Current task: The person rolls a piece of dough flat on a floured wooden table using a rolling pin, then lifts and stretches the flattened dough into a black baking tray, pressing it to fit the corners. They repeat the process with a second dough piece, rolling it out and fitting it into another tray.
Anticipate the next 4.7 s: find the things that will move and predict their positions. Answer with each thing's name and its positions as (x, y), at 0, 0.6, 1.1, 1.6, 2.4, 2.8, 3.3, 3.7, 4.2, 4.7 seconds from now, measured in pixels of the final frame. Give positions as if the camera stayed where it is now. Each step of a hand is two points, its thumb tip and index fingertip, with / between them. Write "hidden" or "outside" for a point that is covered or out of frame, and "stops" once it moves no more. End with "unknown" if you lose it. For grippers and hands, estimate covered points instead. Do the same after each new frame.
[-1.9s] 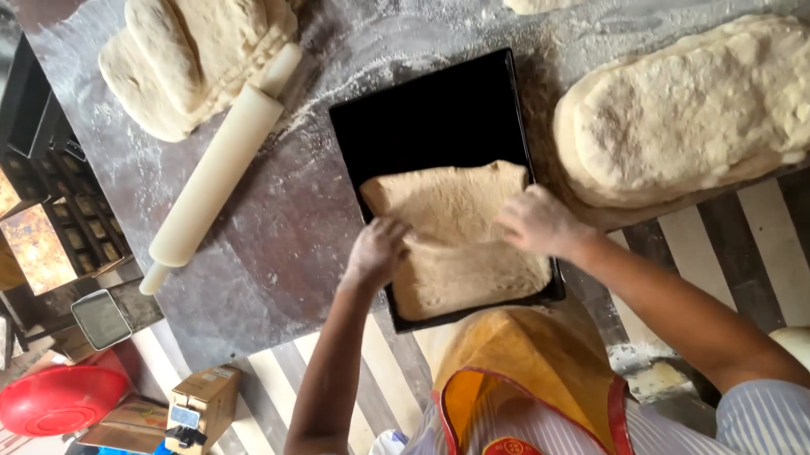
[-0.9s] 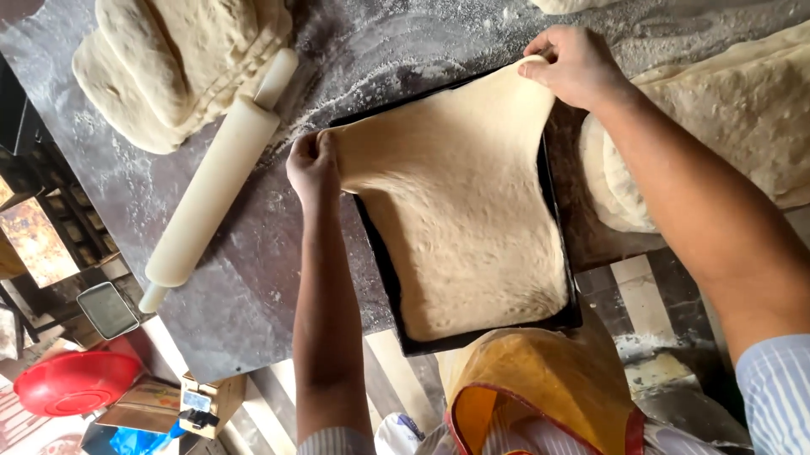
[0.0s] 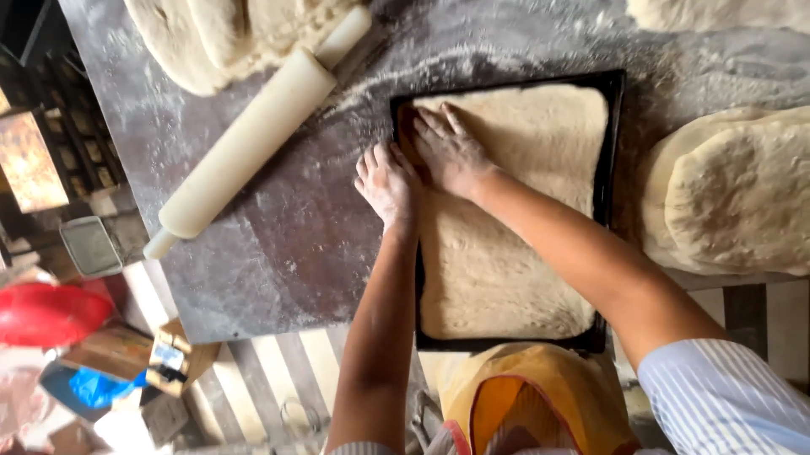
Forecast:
black rectangular baking tray: (510, 215) (520, 216) (527, 206) (510, 208) (493, 198) (487, 197) (491, 196) (516, 192) (529, 210) (472, 240)
thin rectangular dough sheet: (510, 215) (520, 215) (524, 203) (511, 213) (504, 207) (501, 214) (504, 208) (523, 198) (524, 205) (472, 240)
left hand: (394, 149)/(388, 147) (408, 130)/(402, 134) (400, 119)/(394, 124) (400, 120)/(393, 124) (396, 121)/(388, 124) (393, 124)/(386, 122) (566, 296)/(586, 282) (574, 309)/(595, 291) (550, 302)/(571, 284) (456, 271)/(429, 252)
right hand: (432, 164)/(410, 129) (600, 97)/(609, 66) (654, 4)/outside (531, 108)/(593, 64) (512, 172)/(561, 125) (503, 238)/(535, 200) (524, 314)/(549, 296) (567, 333)/(575, 326) (618, 342)/(617, 333) (625, 295)/(615, 285)

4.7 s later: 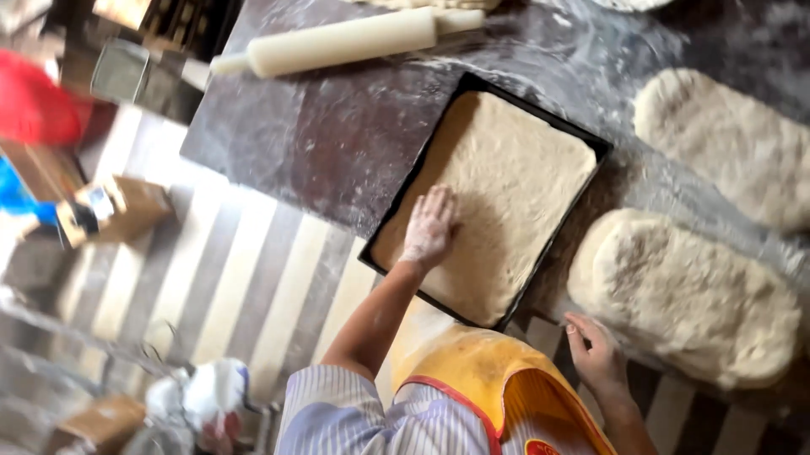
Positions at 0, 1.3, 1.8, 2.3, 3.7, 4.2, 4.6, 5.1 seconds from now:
black rectangular baking tray: (487, 205) (485, 186) (502, 184) (516, 190) (519, 183) (518, 174) (515, 167) (514, 168)
thin rectangular dough sheet: (487, 205) (501, 191) (505, 186) (515, 190) (518, 188) (519, 177) (517, 165) (515, 167)
left hand: (456, 221)/(447, 191) (387, 210)/(381, 195) (385, 212)/(383, 198) (387, 204)/(391, 204) (436, 157)/(439, 152) (514, 61)/(512, 55) (498, 1)/(495, 5) (476, 59)/(473, 46)
right hand: (571, 325)/(569, 314) (421, 206)/(437, 173) (406, 209)/(425, 173) (394, 246)/(405, 208) (498, 169)/(510, 145) (593, 151)/(620, 129) (600, 134)/(629, 113) (479, 85)/(497, 48)

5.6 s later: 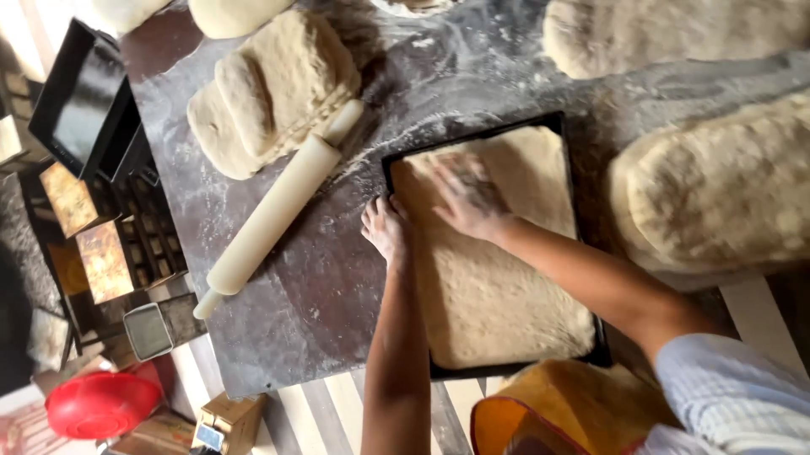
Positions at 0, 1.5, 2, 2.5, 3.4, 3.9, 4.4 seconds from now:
black rectangular baking tray: (496, 246) outside outside outside hidden hidden hidden
thin rectangular dough sheet: (496, 246) outside outside outside hidden hidden hidden
right hand: (437, 213)/(434, 173) outside outside outside (553, 52)/(552, 5) outside outside

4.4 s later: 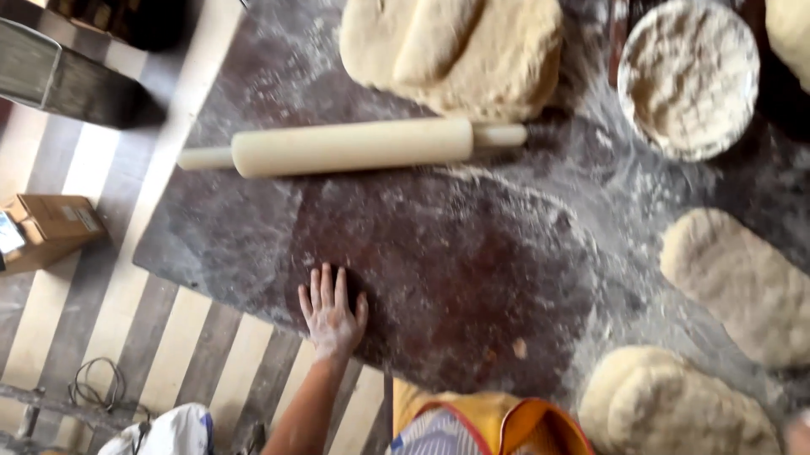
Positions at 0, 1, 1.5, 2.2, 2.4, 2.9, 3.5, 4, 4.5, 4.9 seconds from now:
flat oval dough piece: (744, 288) (744, 288) (744, 288) (759, 290) (767, 296) (588, 318) (446, 320) (446, 328) (461, 326) (473, 307)
left hand: (362, 298)/(340, 270) (474, 293)/(453, 258) (499, 380)/(494, 386) (739, 265)/(710, 256) (761, 282)/(751, 270) (548, 322)/(550, 298) (377, 298)/(394, 280) (366, 289)/(369, 263) (391, 282)/(391, 245) (447, 239)/(440, 194)
right hand: (749, 328)/(743, 315) outside (711, 370)/(691, 359) outside/(805, 335) outside (656, 342)/(640, 310) (510, 359)/(506, 339) (504, 359)/(529, 348) (393, 265)/(438, 233) (418, 222)/(439, 193)

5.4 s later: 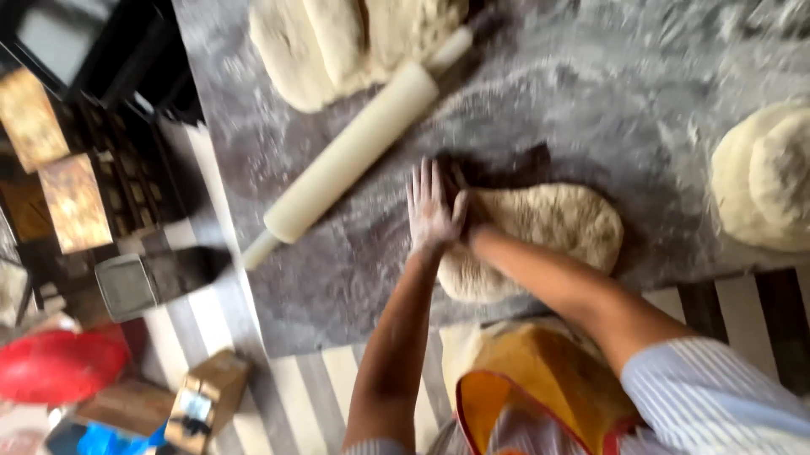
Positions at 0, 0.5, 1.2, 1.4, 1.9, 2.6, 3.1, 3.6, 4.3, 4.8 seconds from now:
flat oval dough piece: (529, 240) (526, 252) (547, 256) (547, 248) (569, 239) (558, 254) (551, 259) stops
white rolling pin: (351, 152) (351, 152) (351, 152) (351, 152) (351, 152) (351, 152) (351, 152) (351, 152) (371, 160) (392, 182)
left hand: (467, 191)/(432, 158) (466, 246)/(432, 213) (572, 233)/(554, 196) (617, 223)/(597, 185) (649, 214)/(618, 176) (504, 274)/(486, 241) (401, 270)/(355, 279) (332, 262)/(277, 258) (302, 243)/(287, 229) (333, 258)/(320, 262)
right hand: (424, 227)/(421, 183) (460, 241)/(454, 200) (641, 253)/(648, 226) (631, 236)/(636, 210) (674, 255)/(678, 222) (677, 175)/(728, 135) (610, 45)/outside (446, 164)/(456, 121) (739, 193)/(722, 183) (571, 258)/(568, 252)

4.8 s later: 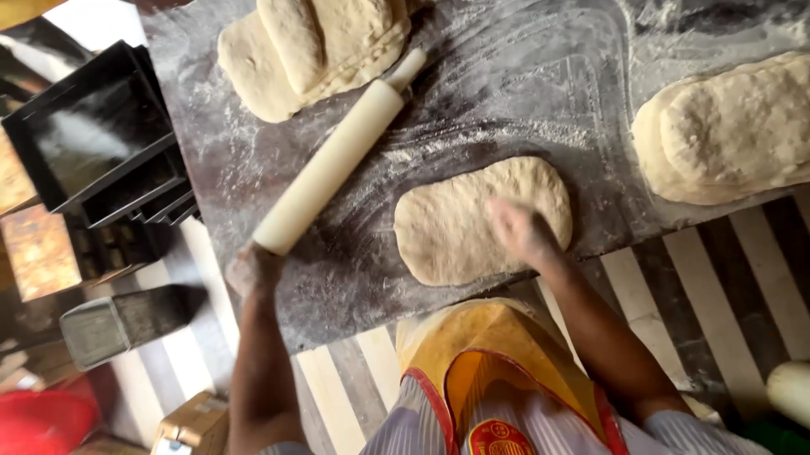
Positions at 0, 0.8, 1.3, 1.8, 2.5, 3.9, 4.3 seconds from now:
flat oval dough piece: (482, 221) (482, 221) (475, 220) (473, 205) (477, 183) (482, 193) (489, 209)
white rolling pin: (329, 167) (481, 243) (467, 209) (477, 238) (423, 132) (493, 243) (483, 233)
left hand: (276, 244)/(264, 250) (378, 273)/(374, 269) (360, 231)/(349, 236) (358, 252)/(354, 254) (308, 176)/(303, 177) (367, 269)/(360, 271) (360, 251)/(355, 248)
right hand: (494, 217)/(493, 214) (620, 169)/(610, 193) (586, 138)/(596, 160) (597, 173)/(606, 191) (536, 33)/(547, 54) (605, 191)/(613, 187) (600, 183)/(608, 187)

